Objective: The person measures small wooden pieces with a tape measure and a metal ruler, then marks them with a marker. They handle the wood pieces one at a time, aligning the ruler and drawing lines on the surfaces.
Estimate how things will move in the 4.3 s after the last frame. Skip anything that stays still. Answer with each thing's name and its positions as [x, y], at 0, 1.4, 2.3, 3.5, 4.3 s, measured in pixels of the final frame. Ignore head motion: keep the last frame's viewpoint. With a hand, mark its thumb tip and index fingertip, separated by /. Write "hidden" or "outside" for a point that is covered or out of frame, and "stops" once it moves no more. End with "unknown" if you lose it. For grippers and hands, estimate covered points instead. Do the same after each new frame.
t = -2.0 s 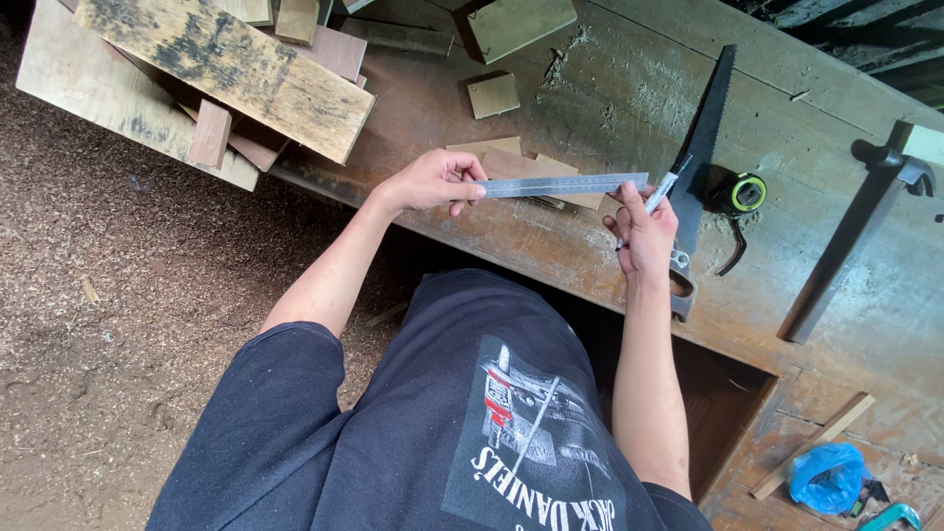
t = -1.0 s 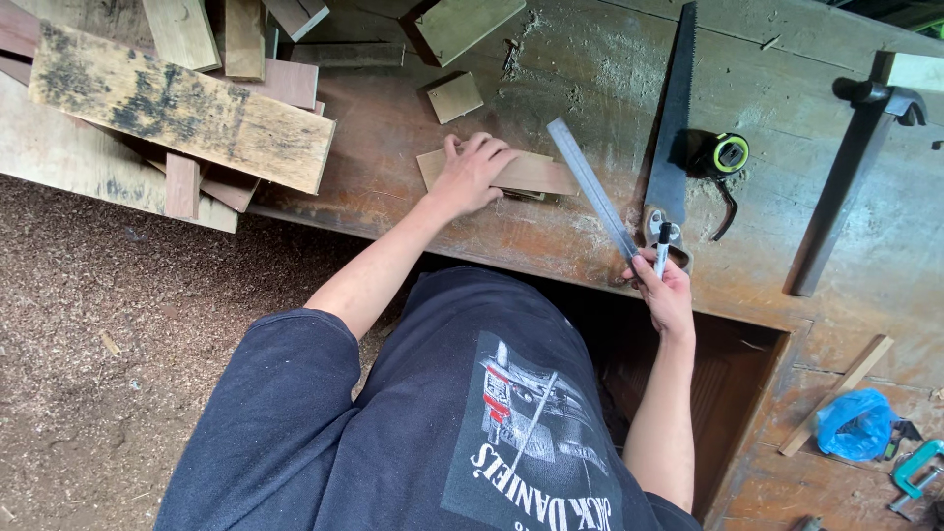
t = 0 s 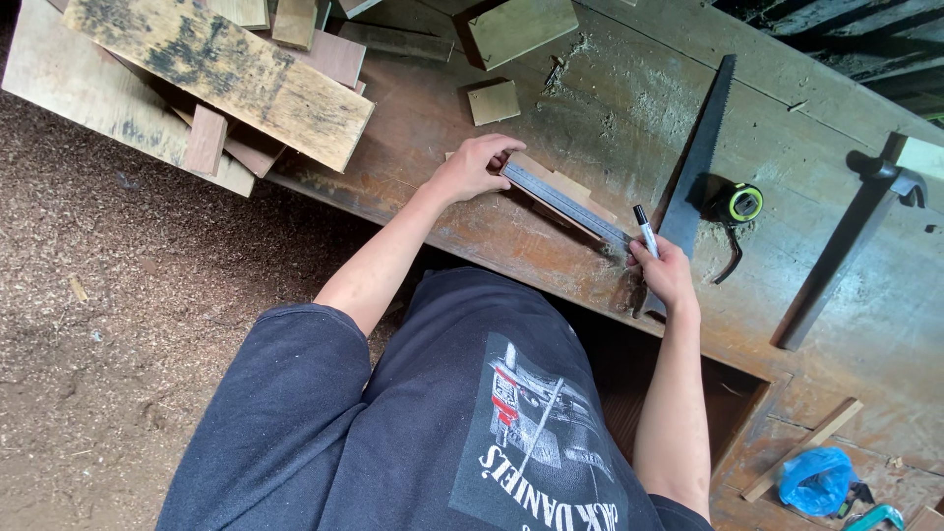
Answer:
metal ruler: [575, 211] [591, 203] [595, 203] [598, 206] [600, 212]
white marker with black cap: [647, 236] [666, 231] [602, 213] [605, 221] [612, 220]
left hand: [506, 186]/[523, 145] [520, 166]/[526, 151] [522, 164]/[528, 150] [528, 165]/[531, 157] [528, 170]/[530, 157]
right hand: [634, 246]/[632, 248] [645, 232]/[653, 236] [585, 239]/[606, 198] [590, 237]/[612, 203] [602, 225]/[614, 205]

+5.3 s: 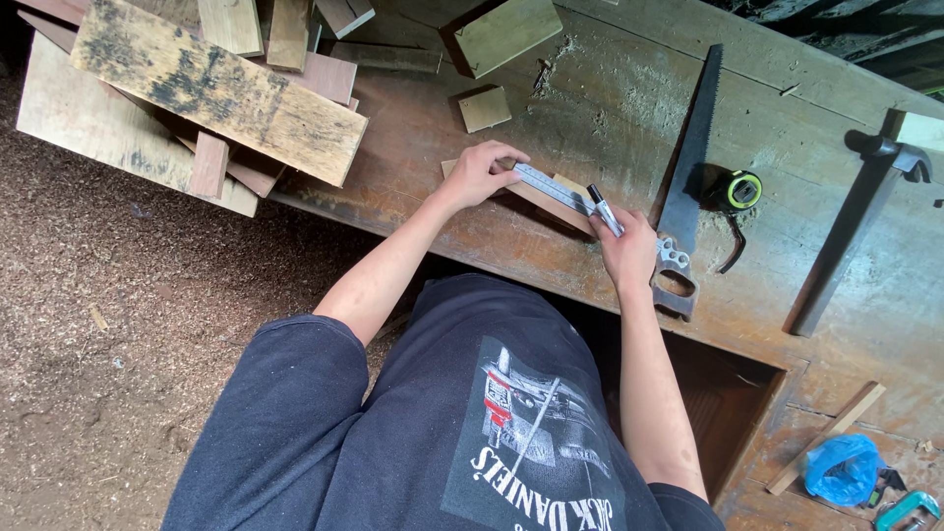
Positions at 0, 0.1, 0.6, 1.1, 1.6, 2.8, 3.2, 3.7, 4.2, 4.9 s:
white marker with black cap: [606, 212] [608, 212] [610, 201] [585, 201] [573, 200] [622, 233] [622, 236] [622, 236] [610, 210] [555, 201]
right hand: [595, 220]/[605, 210] [602, 215]/[611, 211] [605, 185]/[590, 194] [563, 191]/[571, 187] [549, 193]/[558, 186] [599, 241]/[624, 214] [604, 233]/[620, 216] [607, 230]/[620, 214] [633, 186]/[595, 193] [534, 196]/[542, 193]

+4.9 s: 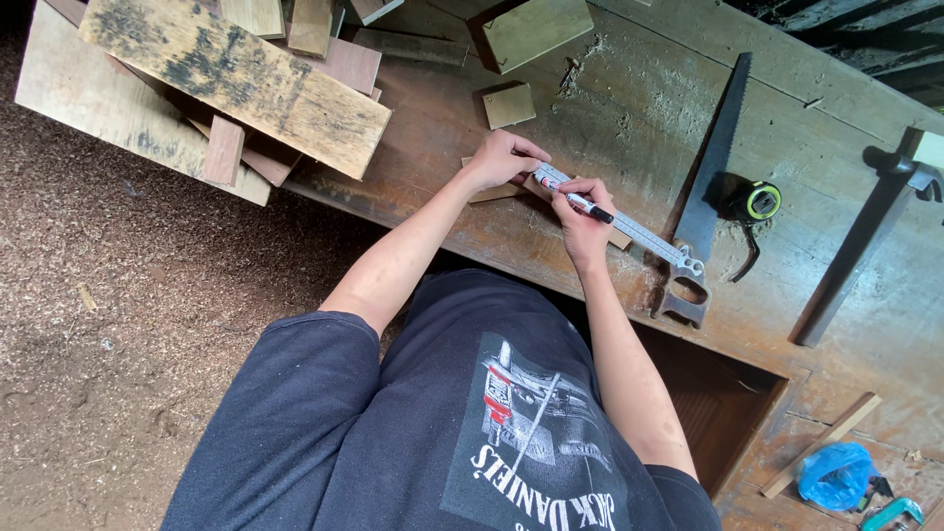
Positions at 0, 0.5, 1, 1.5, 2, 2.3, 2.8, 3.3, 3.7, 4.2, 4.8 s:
metal ruler: [611, 214] [611, 216] [610, 215] [610, 215] [611, 213] [611, 215] [609, 214] [610, 215] [611, 215] [612, 218] [628, 200]
white marker with black cap: [577, 201] [573, 203] [571, 205] [569, 206] [575, 209] [587, 215] [618, 235] [658, 260] [680, 273] [695, 264] [677, 261]
left hand: [539, 165]/[545, 159] [538, 166]/[546, 160] [539, 164]/[546, 159] [538, 164]/[546, 158] [539, 163]/[546, 157] [538, 163]/[547, 157] [538, 163]/[546, 158] [537, 162]/[545, 158] [537, 164]/[545, 158] [537, 165]/[546, 159] [525, 199]/[545, 159]
right hand: [556, 195]/[565, 192] [553, 195]/[562, 194] [551, 197]/[561, 196] [551, 197]/[559, 194] [555, 200]/[565, 197] [568, 205]/[576, 205] [600, 226]/[610, 225] [639, 246]/[649, 248] [665, 259]/[674, 265] [679, 262]/[687, 246] [674, 265]/[689, 251]

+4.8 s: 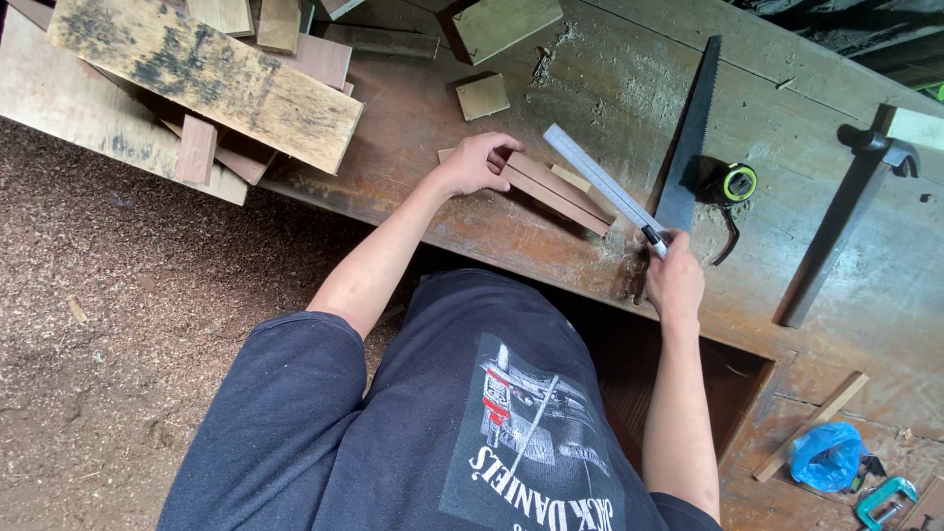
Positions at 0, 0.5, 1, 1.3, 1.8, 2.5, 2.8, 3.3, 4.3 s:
metal ruler: [608, 187] [593, 186] [577, 177] [549, 182] [532, 179] stops
white marker with black cap: [658, 246] [616, 259] [574, 258] [561, 257] [534, 255] [559, 216] [549, 213] [548, 210] [569, 194]
narrow reddish wooden strip: [558, 193] [580, 178] stops
left hand: [504, 190]/[522, 149] [525, 191]/[527, 154] [534, 187]/[529, 162] [526, 180]/[529, 161] [522, 174]/[524, 159] [522, 175]/[525, 161] [523, 173]/[526, 159] stops
right hand: [655, 250]/[670, 235] [606, 258]/[621, 256] [558, 259]/[576, 260] [543, 263]/[561, 258] [516, 259]/[537, 257] [540, 218]/[561, 188] [533, 217]/[553, 170] [532, 216]/[541, 170] [558, 196]/[576, 159]

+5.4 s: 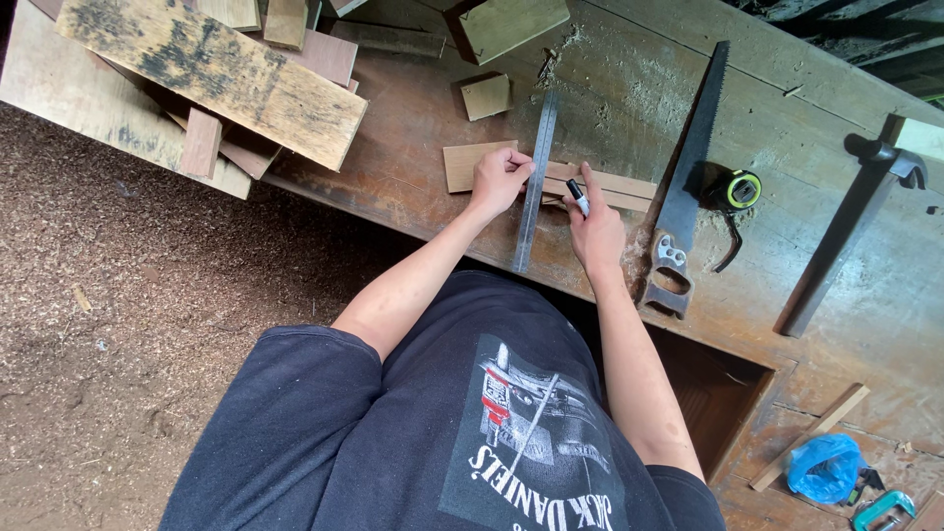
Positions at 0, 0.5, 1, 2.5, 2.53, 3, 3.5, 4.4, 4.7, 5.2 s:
white marker with black cap: [580, 199] [562, 203] [563, 202] [576, 202] [576, 202] [565, 202] [561, 217] [587, 212] stops
left hand: [532, 164]/[530, 163] [533, 170]/[533, 167] [540, 171]/[539, 160] [543, 177]/[535, 171] [543, 177]/[535, 171] [544, 176]/[536, 169] [543, 176]/[536, 170] [545, 172]/[539, 166] [535, 174]/[540, 165] [543, 184]/[532, 170]
right hand: [567, 199]/[586, 162] [560, 214]/[559, 164] [551, 206]/[555, 165] [563, 194]/[567, 184] [562, 194]/[566, 184] [557, 198]/[560, 189] [552, 215]/[556, 206] [577, 234]/[559, 187] stops

